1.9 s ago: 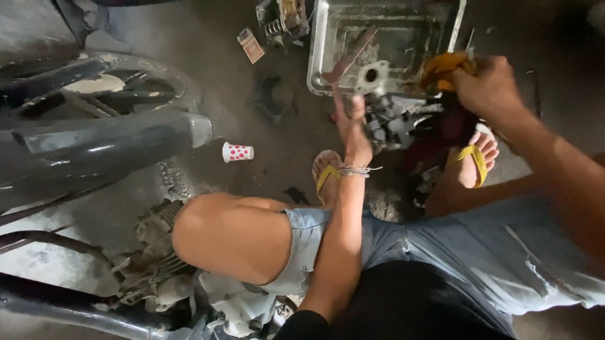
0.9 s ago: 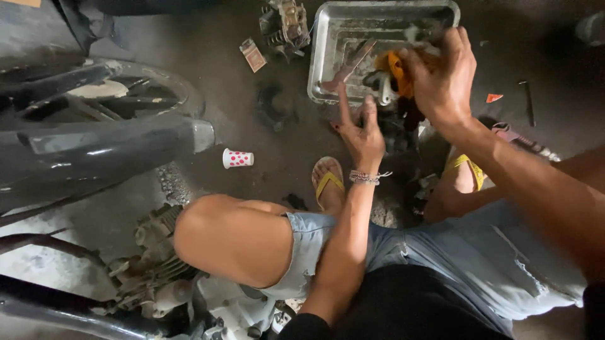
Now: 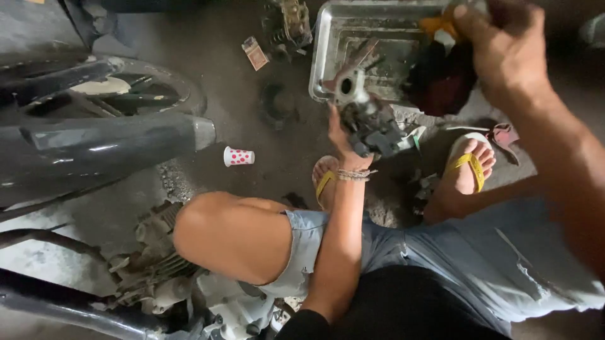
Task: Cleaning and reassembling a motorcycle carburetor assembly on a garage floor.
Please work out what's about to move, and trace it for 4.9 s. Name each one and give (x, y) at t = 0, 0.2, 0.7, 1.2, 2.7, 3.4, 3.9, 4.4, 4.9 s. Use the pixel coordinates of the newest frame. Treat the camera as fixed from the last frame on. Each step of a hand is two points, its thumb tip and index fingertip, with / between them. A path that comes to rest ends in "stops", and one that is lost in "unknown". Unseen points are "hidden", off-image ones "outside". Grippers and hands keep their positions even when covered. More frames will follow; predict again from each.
metal carburetor with intake flange: (367, 118) (363, 120) (344, 116) (345, 104) (353, 108) (302, 12) (305, 9) outside outside
orange and multicolored rag: (441, 64) (414, 67) (395, 87) (429, 59) (389, 93) (399, 56) outside (369, 27) outside
left hand: (332, 110)/(347, 105) (331, 108)/(350, 95) (313, 103)/(329, 85) (311, 103)/(335, 89) (331, 103)/(346, 91) (251, 15)/(272, 5) (266, 7)/outside (221, 15)/outside outside
right hand: (462, 12)/(460, 9) (413, 88)/(450, 41) (358, 146)/(347, 112) (447, 41)/(473, 29) (387, 104)/(383, 92) outside outside (374, 10)/outside outside

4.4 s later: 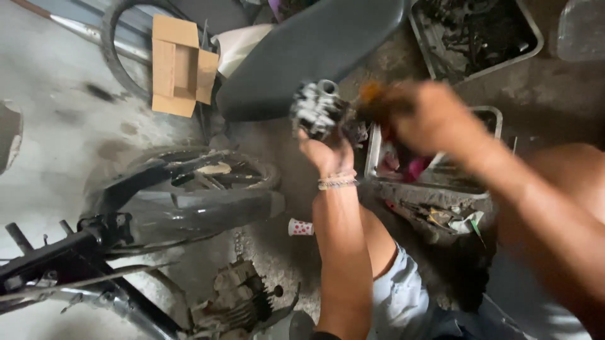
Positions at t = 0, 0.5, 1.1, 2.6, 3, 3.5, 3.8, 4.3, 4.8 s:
metal carburetor with intake flange: (320, 110) (335, 100) (333, 109) (343, 110) (333, 119) (341, 119) (348, 118) (378, 117) (348, 110)
orange and multicolored rag: (392, 127) (368, 95) (355, 105) (330, 126) (395, 120) (393, 136) (391, 137) (397, 134) (423, 128)
left hand: (302, 119)/(315, 106) (310, 100)/(323, 92) (299, 121)/(318, 118) (303, 152)/(317, 111) (287, 135)/(317, 85) (299, 130)/(324, 83) (315, 128)/(330, 82) (393, 146)/(353, 78) (363, 134)/(290, 98)
right hand: (394, 119)/(377, 110) (347, 107)/(360, 89) (353, 145)/(341, 122) (356, 140)/(344, 113) (431, 90)/(416, 84) (382, 122)/(385, 106) (386, 122)/(380, 105) (383, 113)/(378, 108) (424, 120)/(418, 103)

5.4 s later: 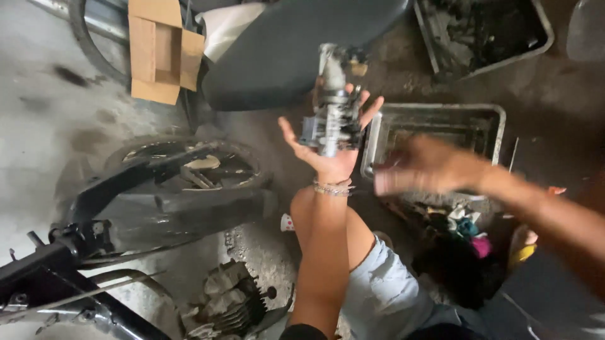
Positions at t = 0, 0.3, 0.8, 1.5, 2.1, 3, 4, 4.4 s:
metal carburetor with intake flange: (334, 106) (384, 108) (393, 108) (381, 113) (353, 117) (339, 121) (347, 114) (358, 112)
orange and multicolored rag: (456, 241) (456, 241) (456, 241) (456, 241) (452, 231) (376, 191) (376, 191) hidden
left hand: (281, 120)/(319, 76) (362, 152)/(293, 92) (398, 140)/(353, 88) (352, 108)/(376, 93) (321, 112)/(331, 97) (309, 112)/(322, 103) (319, 102)/(337, 91) (324, 106)/(336, 98)
right hand: (367, 184)/(376, 171) (380, 132)/(388, 104) (416, 125)/(385, 101) (473, 112)/(484, 109) (425, 236)/(428, 234) (507, 230)/(516, 228) (554, 201)/(581, 198) (594, 187)/(602, 175)

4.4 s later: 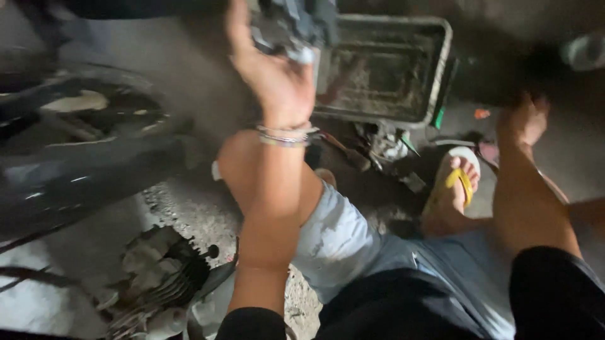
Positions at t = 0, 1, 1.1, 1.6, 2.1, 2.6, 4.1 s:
metal carburetor with intake flange: (293, 24) (254, 10) (255, 18) (217, 24) outside (205, 44) (208, 42)
thin flat metal scraper: hidden hidden hidden (226, 53) outside (219, 96) (229, 119)
left hand: (239, 12)/outside (228, 32)/(233, 17) (228, 39)/(233, 21) (190, 53)/(198, 20) (231, 11)/outside (151, 50)/(180, 26) (174, 48)/(175, 37)
right hand: (516, 107)/(523, 95) outside outside (375, 38)/(388, 15) (366, 9)/(362, 21) (339, 66)/(345, 50) (325, 100)/(326, 91)

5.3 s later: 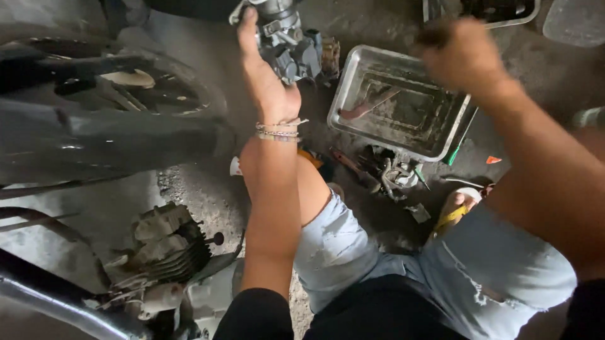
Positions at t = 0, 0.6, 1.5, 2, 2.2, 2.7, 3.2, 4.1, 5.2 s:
metal carburetor with intake flange: (284, 38) (288, 36) (282, 21) (316, 34) (327, 32) (343, 38) (342, 38) (327, 19) (332, 33)
thin flat metal scraper: hidden hidden hidden (418, 28) (400, 40) (373, 39) (373, 39) (375, 53) (374, 63)
left hand: (248, 19)/(268, 11) (248, 13)/(272, 10) (249, 19)/(262, 12) (288, 27)/(298, 22) (296, 20)/(315, 26) (308, 22)/(322, 33) (309, 21)/(322, 42) (312, 12)/(302, 20) (318, 16)/(313, 28)
right hand: (419, 51)/(420, 37) (329, 148)/(333, 148) (403, 59)/(392, 41) (441, 28)/(446, 15) (438, 49)/(459, 56) (406, 54)/(427, 58) (402, 51)/(411, 43) (406, 62)/(395, 51) (393, 84)/(391, 58)

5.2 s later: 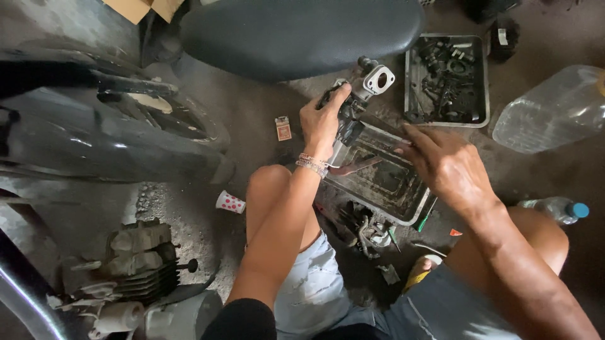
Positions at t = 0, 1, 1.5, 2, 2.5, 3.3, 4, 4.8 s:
thin flat metal scraper: (389, 129) (396, 120) (403, 113) (390, 117) (385, 112) (392, 124) (401, 113) (404, 119)
left hand: (351, 88)/(340, 95) (340, 89)/(347, 88) (342, 88)/(347, 101) (346, 85)/(337, 89) (345, 80)/(335, 88) (351, 87)/(347, 82) (342, 89)/(346, 87) (345, 88)/(347, 89)
right hand: (402, 148)/(403, 128) (398, 143)/(401, 123) (422, 117)/(426, 133) (408, 120)/(407, 143) (399, 138)/(403, 117) (423, 121)/(424, 150) (416, 126)/(421, 105) (414, 135)/(418, 107)

